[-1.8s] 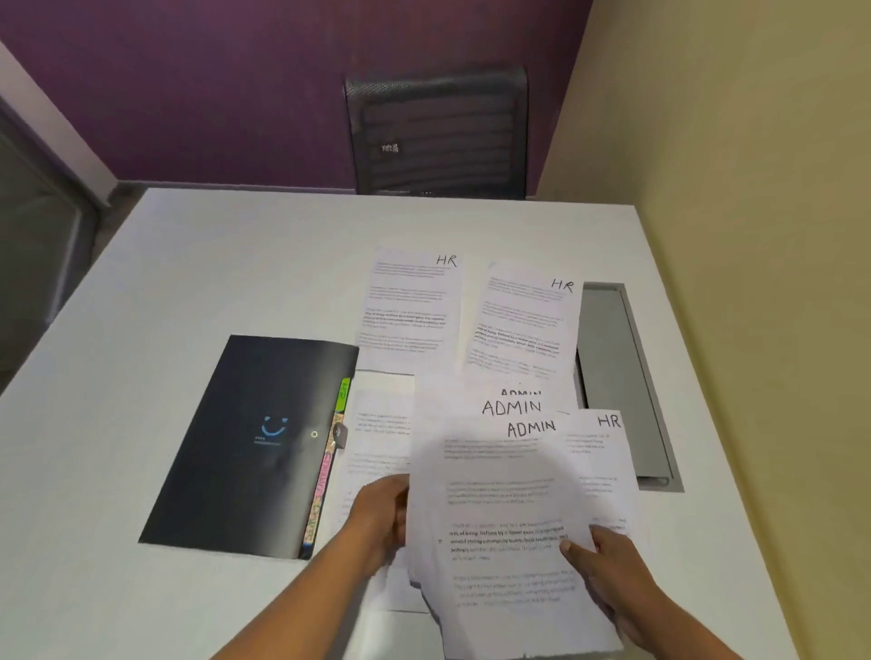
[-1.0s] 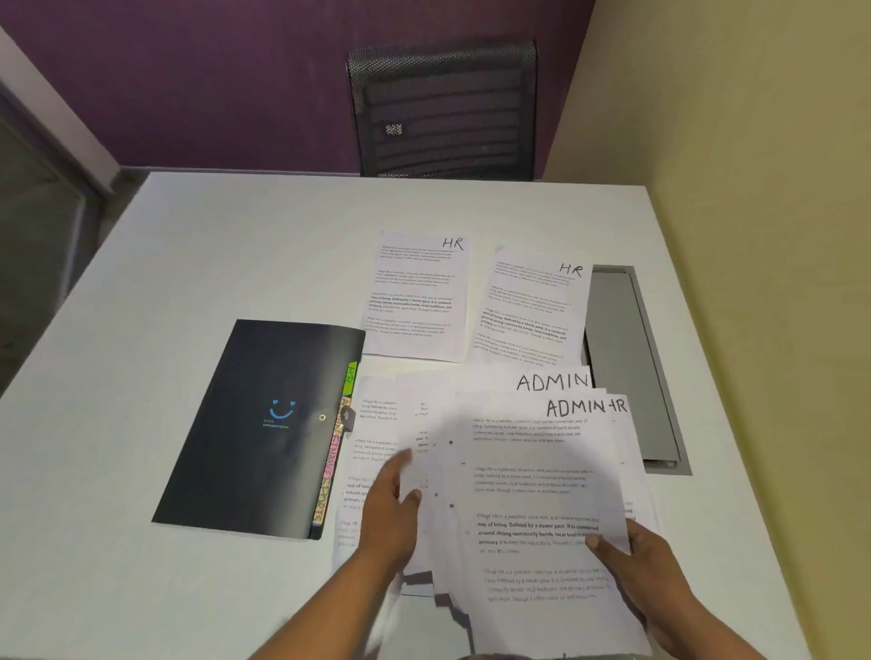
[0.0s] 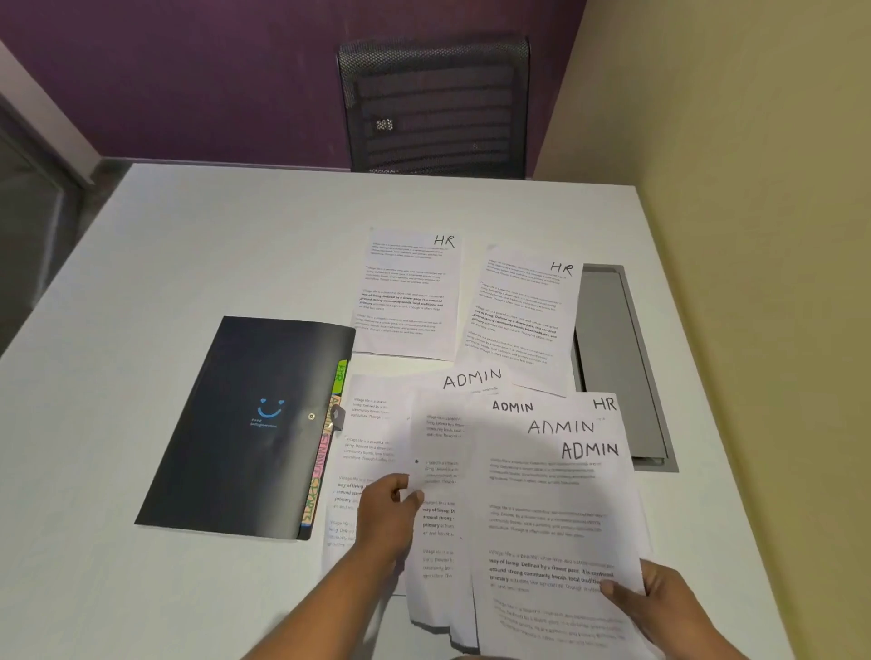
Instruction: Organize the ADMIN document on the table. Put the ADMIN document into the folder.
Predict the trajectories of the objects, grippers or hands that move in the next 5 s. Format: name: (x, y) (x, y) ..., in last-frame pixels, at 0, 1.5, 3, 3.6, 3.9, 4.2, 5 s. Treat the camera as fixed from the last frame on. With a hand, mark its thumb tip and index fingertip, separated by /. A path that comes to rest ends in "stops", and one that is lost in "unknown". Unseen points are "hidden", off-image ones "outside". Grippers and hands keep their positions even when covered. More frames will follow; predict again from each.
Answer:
stack of ADMIN sheets: (531, 524) (542, 392) (530, 419) (500, 411) (506, 386) (459, 417) (446, 454)
left hand: (418, 493)/(424, 485) (496, 421)/(493, 399) (488, 425)/(490, 404) (452, 451)/(447, 448) (423, 455)/(423, 467) (377, 477)/(374, 494) (286, 512)/(296, 438)
right hand: (604, 594)/(597, 583) (584, 433)/(592, 411) (549, 450)/(565, 432) (551, 447)/(547, 445) (548, 425)/(540, 417) (508, 446)/(501, 440) (484, 491)/(480, 481)

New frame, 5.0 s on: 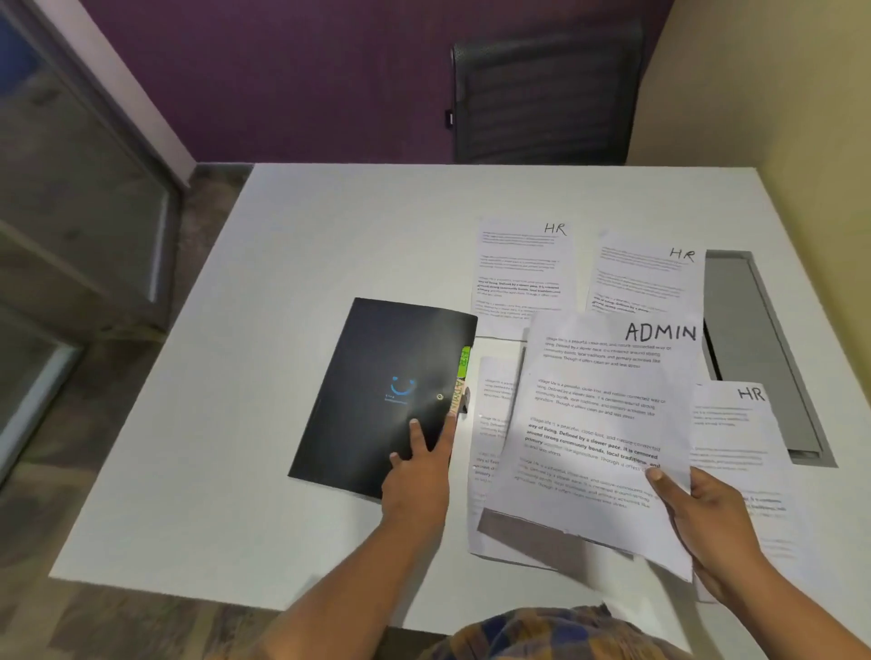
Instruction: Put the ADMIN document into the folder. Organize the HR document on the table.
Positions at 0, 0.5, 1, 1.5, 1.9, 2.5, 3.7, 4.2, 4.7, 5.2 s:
black folder with smiley face: (385, 396) (384, 382) (386, 387) (383, 384) (404, 390) (403, 399) (372, 396) stops
stack of ADMIN sheets: (602, 433) (586, 385) (512, 345) (470, 377) (456, 385) (459, 395) hidden hidden hidden hidden
printed sheet marked HR: (493, 449) (493, 449) (493, 449) (493, 449) (493, 449) (493, 449) (493, 449) (562, 460) (572, 457) (584, 439)
printed sheet marked HR: (746, 469) (746, 469) (746, 469) (746, 469) (746, 469) (746, 469) (746, 469) (796, 485) (817, 490) (866, 458)
left hand: (437, 482)/(444, 413) (414, 461)/(407, 416) (433, 453)/(420, 389) (429, 431)/(418, 393) (438, 414)/(438, 415) (460, 469)/(434, 416) (511, 486)/(472, 465) (552, 498)/(487, 478) (524, 470)/(535, 492) (546, 473)/(558, 465)
right hand: (648, 469)/(643, 460) (638, 416)/(627, 406) (564, 369)/(553, 382) (503, 382)/(498, 398) (464, 390)/(471, 393) (469, 411)/(478, 399) (752, 499)/(754, 489) (785, 519)/(818, 516) (816, 527)/(815, 541) (830, 496)/(812, 485)

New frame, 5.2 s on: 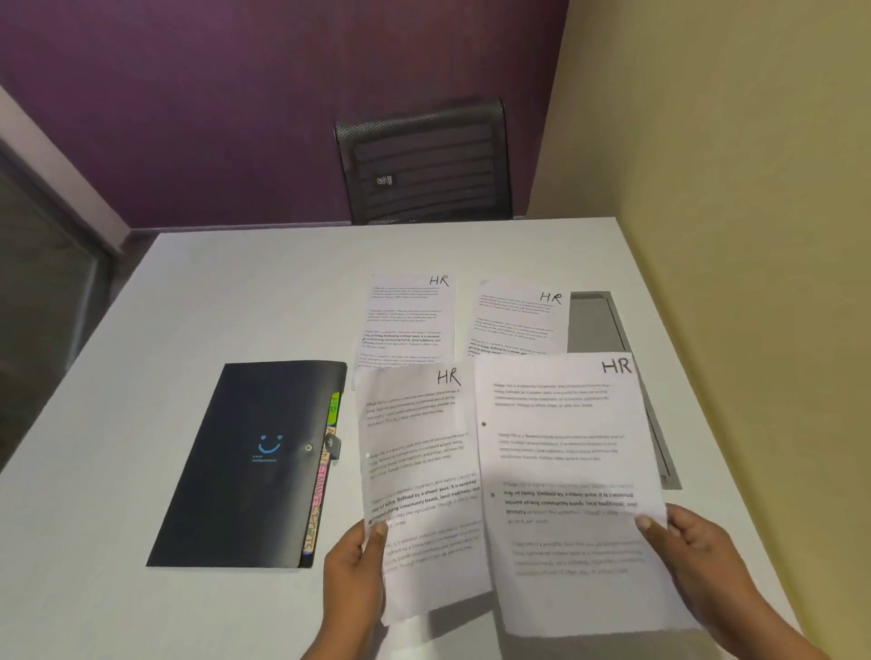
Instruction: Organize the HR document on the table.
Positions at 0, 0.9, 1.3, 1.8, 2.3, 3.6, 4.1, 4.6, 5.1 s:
printed sheet marked HR: (426, 487) (450, 346) hidden hidden hidden hidden hidden hidden hidden
printed sheet marked HR: (578, 490) (494, 477) (500, 463) (499, 445) (462, 381) (334, 370) (297, 392) (311, 384) (321, 371)
printed sheet marked HR: (519, 324) (519, 324) (519, 324) (519, 324) (533, 331) (451, 304) (424, 331) (427, 327) (458, 308)
printed sheet marked HR: (407, 324) (407, 324) (407, 324) (407, 324) (407, 324) (407, 324) (407, 324) (375, 280) (398, 279)
left hand: (386, 527)/(399, 518) (426, 518)/(441, 505) (439, 478)/(444, 468) (436, 437)/(446, 430) (401, 413)/(410, 406) (288, 411)/(291, 399) (255, 436)/(254, 423) (265, 430)/(267, 418) (277, 416)/(286, 407)
right hand: (640, 521)/(626, 512) (546, 509)/(537, 498) (534, 478)/(543, 452) (542, 452)/(540, 441) (547, 361)/(545, 367) (477, 310)/(477, 315) (435, 350)/(446, 354) (421, 347)/(450, 343) (464, 307)/(473, 314)

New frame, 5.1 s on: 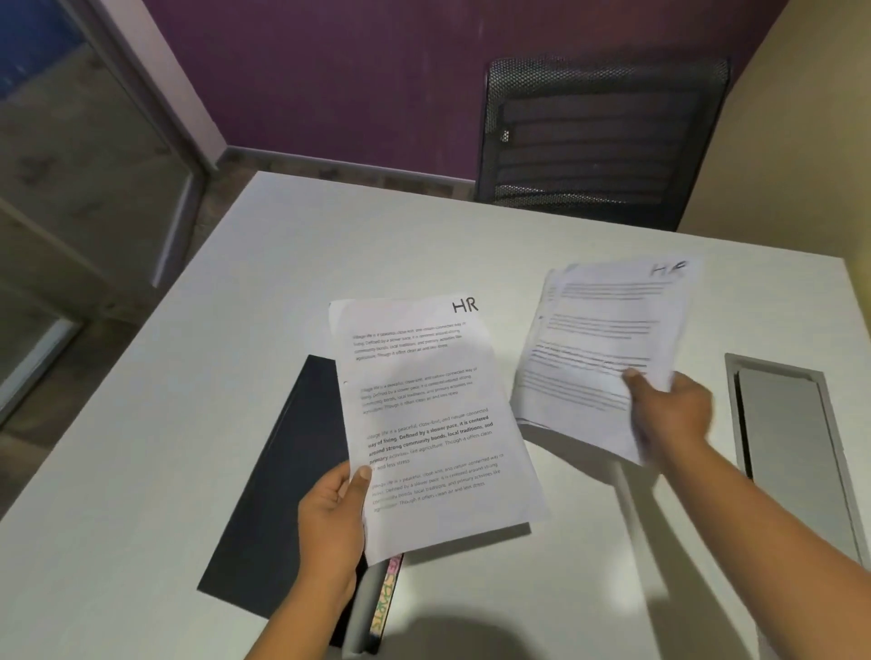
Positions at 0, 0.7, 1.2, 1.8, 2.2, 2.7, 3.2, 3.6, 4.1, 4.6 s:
printed sheet marked HR: (433, 425) (542, 484) (574, 533) (631, 440) (563, 498) (513, 601) (540, 584) (533, 644) (516, 615) (533, 597)
printed sheet marked HR: (606, 354) (720, 597) outside outside outside outside outside outside outside outside
printed sheet marked HR: (543, 306) (595, 386) hidden hidden hidden hidden hidden hidden hidden hidden
left hand: (369, 470)/(382, 462) (523, 570)/(530, 554) (607, 598)/(633, 632) (661, 655)/outside (551, 609)/(516, 567) (504, 659)/(506, 643) (524, 613)/(542, 608) (491, 642)/(498, 621) (496, 643)/(505, 622) outside
right hand: (632, 371)/(638, 379) (735, 614)/(726, 587) outside outside outside outside outside outside outside outside

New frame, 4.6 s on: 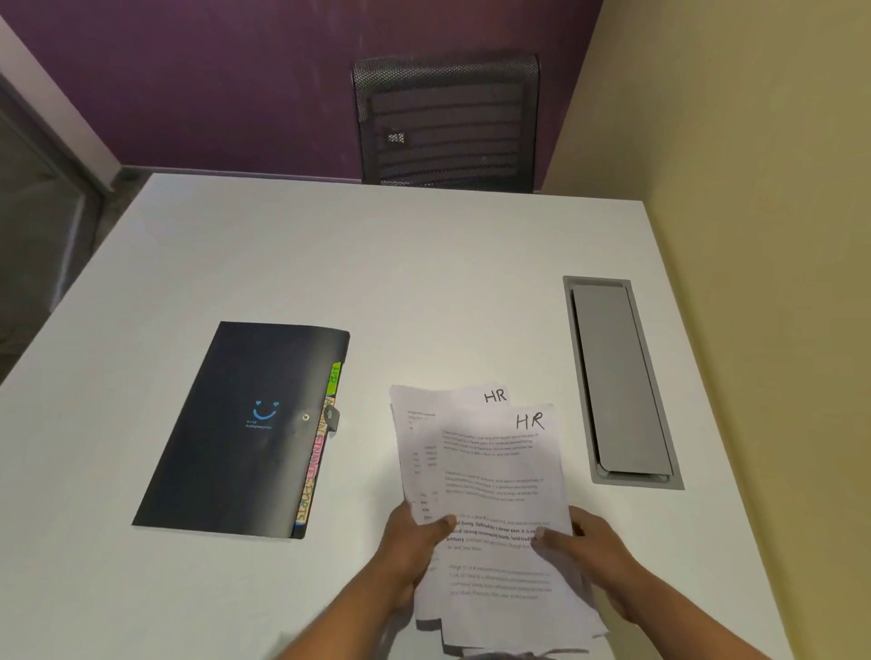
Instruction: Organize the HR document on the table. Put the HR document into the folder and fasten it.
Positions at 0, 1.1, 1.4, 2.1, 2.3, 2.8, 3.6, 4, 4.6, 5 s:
black folder with smiley face: (248, 427) (248, 427) (248, 427) (248, 427) (248, 427) (248, 427) (248, 427) (248, 427) (244, 424) (297, 427)
printed sheet marked HR: (504, 524) (540, 415) (543, 405) (531, 415) (527, 398) (541, 389) (508, 425) (507, 474) (514, 497) (544, 451)
left hand: (459, 524)/(455, 500) (486, 414)/(492, 389) (489, 396)/(497, 388) (448, 420)/(490, 402) (446, 410)/(471, 391) (445, 426)/(467, 415) (431, 445)/(434, 441) (307, 482)/(290, 476) (280, 495)/(274, 432) (331, 471)/(314, 453)
right hand: (537, 540)/(533, 526) (577, 427)/(580, 405) (585, 424)/(591, 402) (602, 396)/(603, 357) (613, 372)/(611, 361) (564, 398)/(562, 378) (545, 439)/(557, 458) (543, 476)/(542, 471) (562, 505)/(560, 509) (598, 461)/(587, 467)

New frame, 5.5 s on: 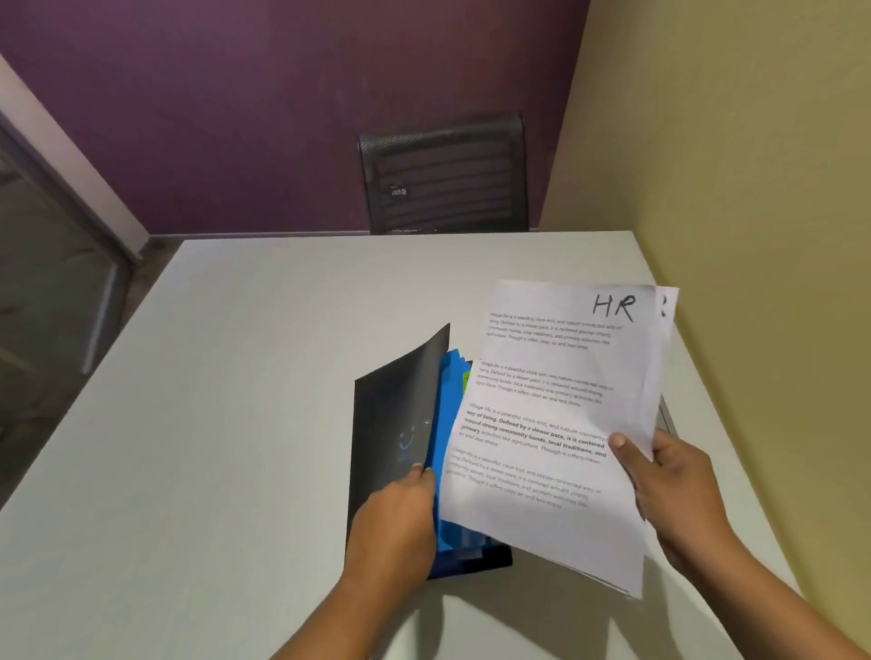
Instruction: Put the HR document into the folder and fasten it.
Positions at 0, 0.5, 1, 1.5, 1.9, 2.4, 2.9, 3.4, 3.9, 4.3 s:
black folder with smiley face: (406, 456) (447, 447) (452, 439) (450, 439) (451, 438) (460, 435) (464, 438) (476, 452) (482, 438) (476, 441)
printed sheet marked HR: (558, 425) (557, 443) (558, 442) (533, 434) (533, 430) (510, 432) (508, 424) hidden hidden hidden
left hand: (432, 517)/(437, 463) (500, 498)/(494, 457) (511, 496)/(494, 448) (505, 489)/(489, 436) (502, 495)/(490, 436) (506, 490)/(492, 429) (516, 488)/(507, 438) (540, 508)/(555, 486) (493, 498)/(452, 429) (493, 475)/(450, 420)
right hand: (618, 437)/(607, 434) (610, 444)/(598, 451) (611, 445)/(618, 465) (557, 429)/(562, 412) (551, 413)/(572, 372) (528, 421)/(537, 387) (516, 458)/(514, 443) (535, 464)/(554, 474) (550, 445)/(545, 451) (554, 462)/(548, 469)

